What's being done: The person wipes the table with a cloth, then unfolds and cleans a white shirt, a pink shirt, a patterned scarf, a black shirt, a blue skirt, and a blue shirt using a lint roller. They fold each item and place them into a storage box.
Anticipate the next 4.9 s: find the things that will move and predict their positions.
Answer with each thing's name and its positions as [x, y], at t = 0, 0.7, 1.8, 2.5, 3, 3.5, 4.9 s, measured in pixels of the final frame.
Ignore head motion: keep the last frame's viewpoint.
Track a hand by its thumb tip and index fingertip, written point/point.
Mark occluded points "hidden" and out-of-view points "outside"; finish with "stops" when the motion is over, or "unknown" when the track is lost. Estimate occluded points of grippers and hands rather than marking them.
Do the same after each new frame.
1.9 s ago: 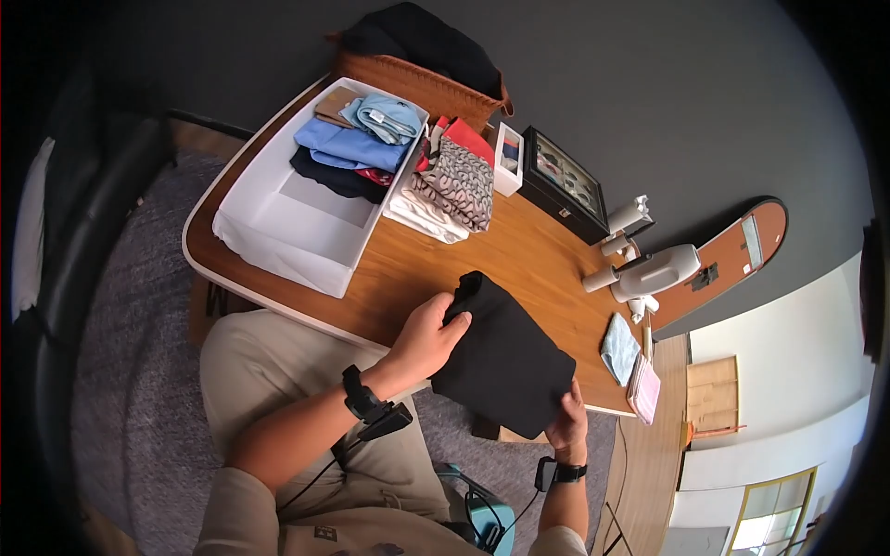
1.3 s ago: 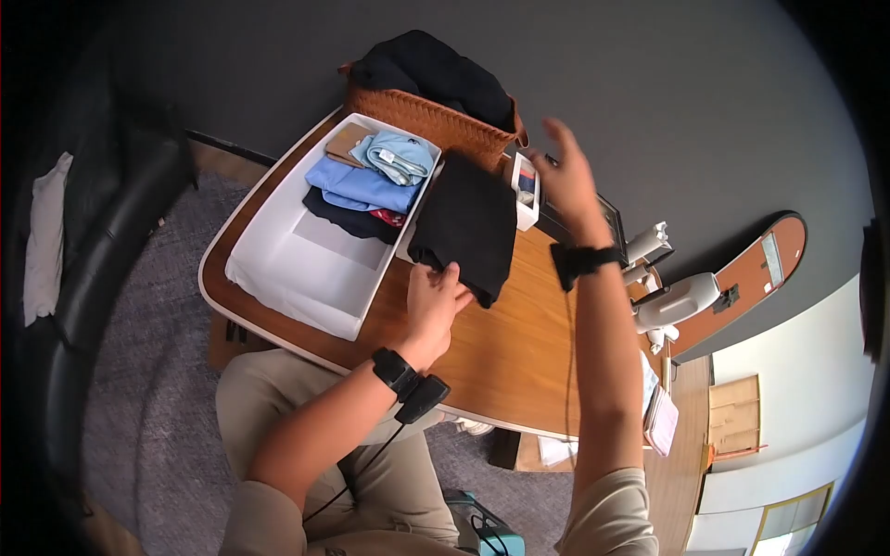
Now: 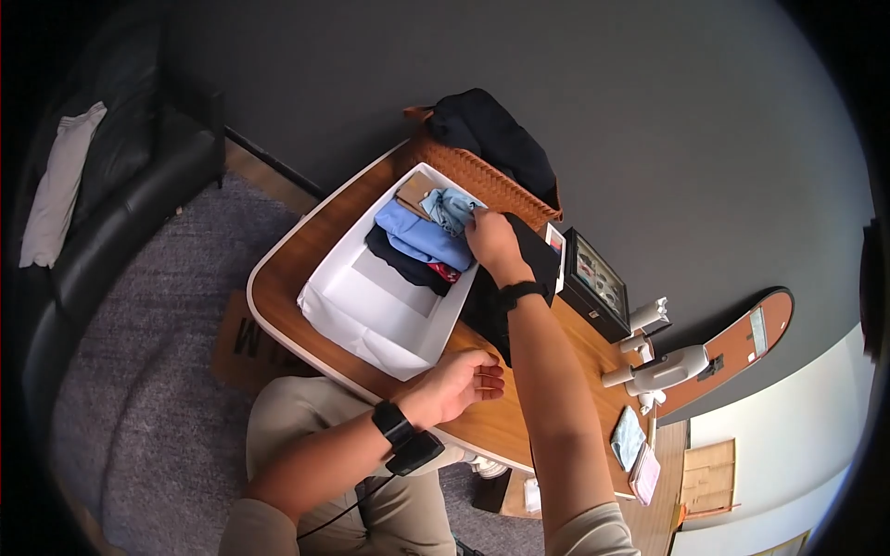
light blue patterned skirt: [449, 208] [525, 420] [524, 413] [545, 432] [545, 424] stops
lint roller with dark handle: [623, 375] [623, 375] [623, 375] [623, 375] [623, 375] [623, 375] [575, 407]
left hand: [491, 357]/[497, 364] [511, 415]/[519, 412] [508, 453]/[523, 436] [501, 397]/[506, 377] [489, 444]/[506, 416] [480, 429]/[501, 412] [496, 403]/[506, 391]
right hand: [463, 226]/[472, 219] [566, 421]/[559, 418] [529, 456]/[537, 437] [589, 412]/[600, 396] [524, 447]/[543, 417] [592, 473]/[600, 461] [592, 446]/[593, 428]

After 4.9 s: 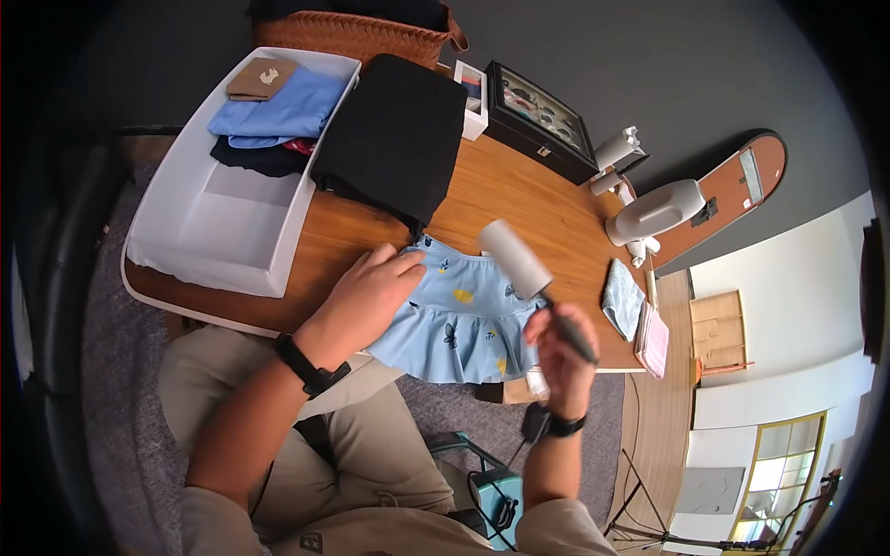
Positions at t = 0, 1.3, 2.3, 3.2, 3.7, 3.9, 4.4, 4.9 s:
lint roller with dark handle: [526, 274] [441, 287] [501, 289] [485, 282] [519, 292] [437, 320] [433, 332] [535, 333]
left hand: [405, 292]/[416, 271] [399, 308]/[396, 260] [396, 298]/[394, 265] [377, 288]/[390, 265] [376, 285]/[392, 260] [378, 301]/[392, 268] [373, 335]/[385, 276] [365, 337]/[384, 276]
right hand: [561, 330]/[556, 303] [443, 349]/[451, 315] [498, 349]/[510, 321] [481, 333]/[489, 310] [502, 356]/[512, 327] [441, 389]/[444, 356] [435, 397]/[444, 360] [522, 380]/[533, 354]

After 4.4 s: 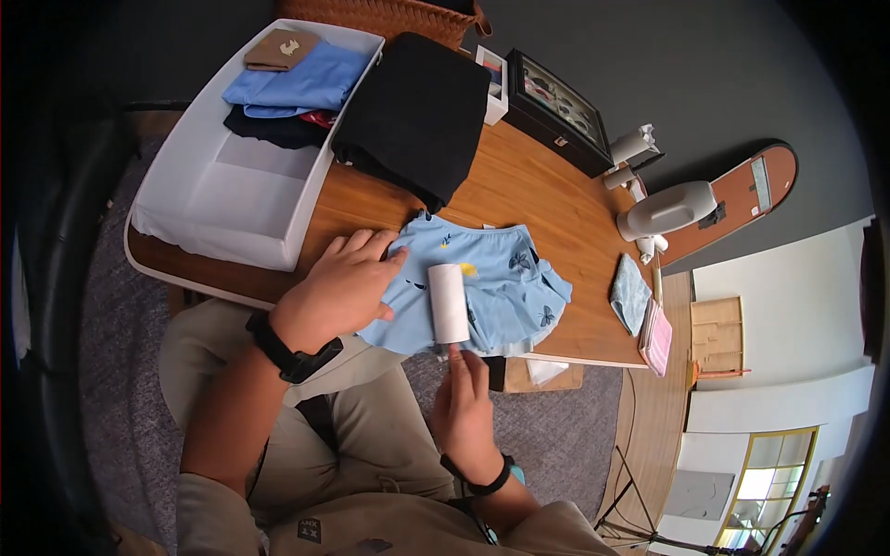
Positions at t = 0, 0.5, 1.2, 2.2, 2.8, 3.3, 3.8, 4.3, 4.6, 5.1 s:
light blue patterned skirt: [476, 289] [476, 289] [476, 289] [476, 289] [439, 309] [448, 308] [442, 282] [447, 272] [467, 292] [483, 297]
lint roller with dark handle: [449, 313] [548, 321] [522, 302] [413, 319] [505, 301] [534, 200] [604, 186] [599, 293] [600, 306] [464, 316]
left hand: [386, 314]/[401, 254] [377, 316]/[400, 254] [373, 316]/[394, 253] [432, 246]/[421, 240] [420, 265]/[411, 242] [388, 280]/[394, 245] [403, 238]/[404, 223] [431, 342]/[432, 337] [438, 364]/[439, 356] [428, 330]/[389, 255]
right hand: [446, 380]/[458, 342] [532, 368]/[545, 342] [514, 356]/[524, 326] [424, 384]/[424, 345] [516, 369]/[526, 330] [520, 243]/[528, 239] [550, 226]/[566, 228] [555, 322]/[570, 326] [564, 339]/[569, 341] [467, 373]/[483, 348]

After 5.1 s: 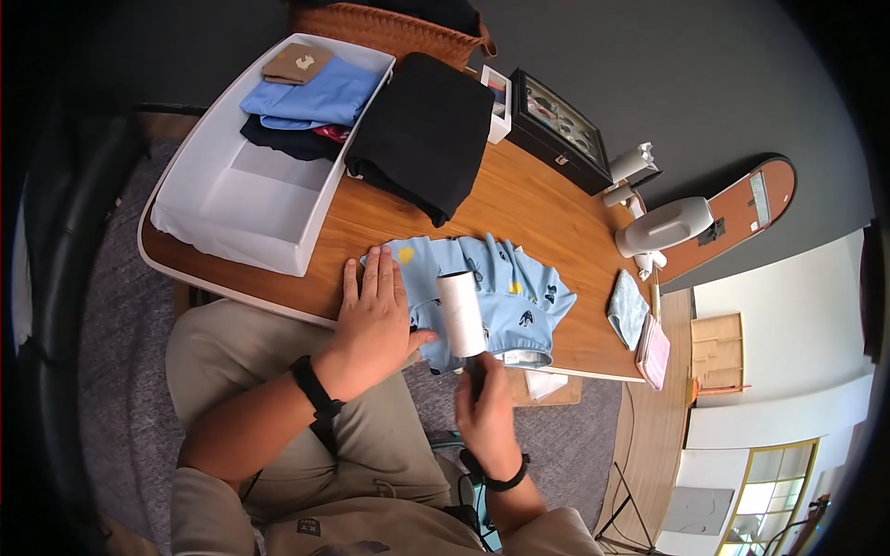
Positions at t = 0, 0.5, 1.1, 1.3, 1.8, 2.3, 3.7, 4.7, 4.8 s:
lint roller with dark handle: [463, 324] [465, 325] [552, 333] [578, 341] [427, 282] [495, 280] [605, 246] [612, 260] [612, 260]
right hand: [465, 378]/[481, 354] [466, 378]/[478, 353] [543, 372]/[554, 359] [569, 374]/[580, 361] [441, 343]/[448, 315] [492, 327]/[501, 307] [627, 274]/[633, 270] [572, 342]/[565, 320] [558, 358]/[552, 332]

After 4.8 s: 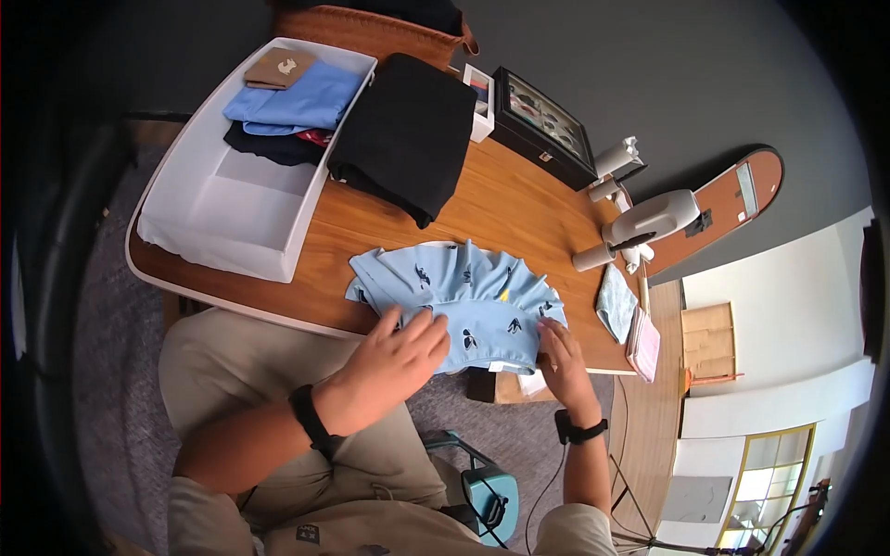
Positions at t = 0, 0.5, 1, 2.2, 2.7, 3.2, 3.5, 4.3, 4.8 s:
light blue patterned skirt: [466, 304] [473, 313] [486, 358] [449, 380] [452, 374] [436, 431] [422, 409] [488, 397] [601, 423]
left hand: [418, 373]/[436, 328] [426, 356]/[441, 343] [449, 318]/[438, 311] [444, 325]/[438, 321] [456, 332]/[452, 322] [422, 397]/[420, 387] [407, 424]/[399, 418] [421, 363]/[409, 365] [528, 375]/[561, 327]
right hand: [548, 355]/[541, 329] [526, 370]/[523, 343] [551, 351]/[545, 345] [457, 348]/[466, 345] [488, 358]/[485, 334] [465, 382]/[461, 363] [412, 410]/[408, 393] [467, 416]/[460, 409] [552, 360]/[536, 347]

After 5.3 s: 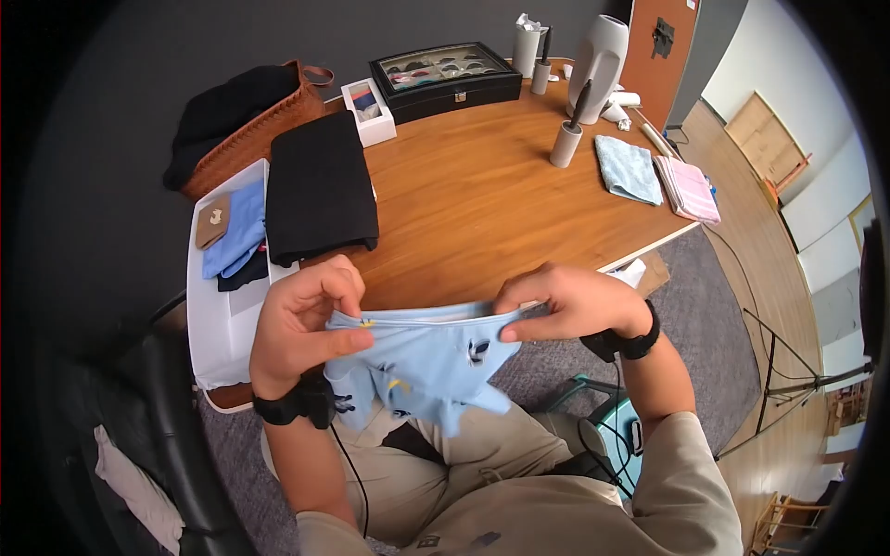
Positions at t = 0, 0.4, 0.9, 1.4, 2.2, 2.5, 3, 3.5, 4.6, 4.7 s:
light blue patterned skirt: [421, 359] [448, 335] [447, 335] [444, 324] [453, 339] [449, 337] [450, 339] [446, 332] [451, 343] [445, 346]
left hand: [375, 345]/[355, 323] [377, 331]/[367, 320] [360, 343]/[353, 325] [337, 331]/[342, 284] [334, 340]/[351, 285] [332, 339]/[352, 281] [333, 340]/[361, 287] [350, 343]/[382, 292] [358, 350]/[401, 315] [353, 343]/[389, 319]
right hand: [508, 343]/[500, 329] [537, 306]/[555, 287] [561, 307]/[569, 290] [564, 312]/[564, 291] [575, 343]/[566, 322] [568, 343]/[559, 322] [563, 332]/[558, 313] [560, 326]/[514, 317] [548, 334]/[510, 316] [539, 347]/[530, 317]

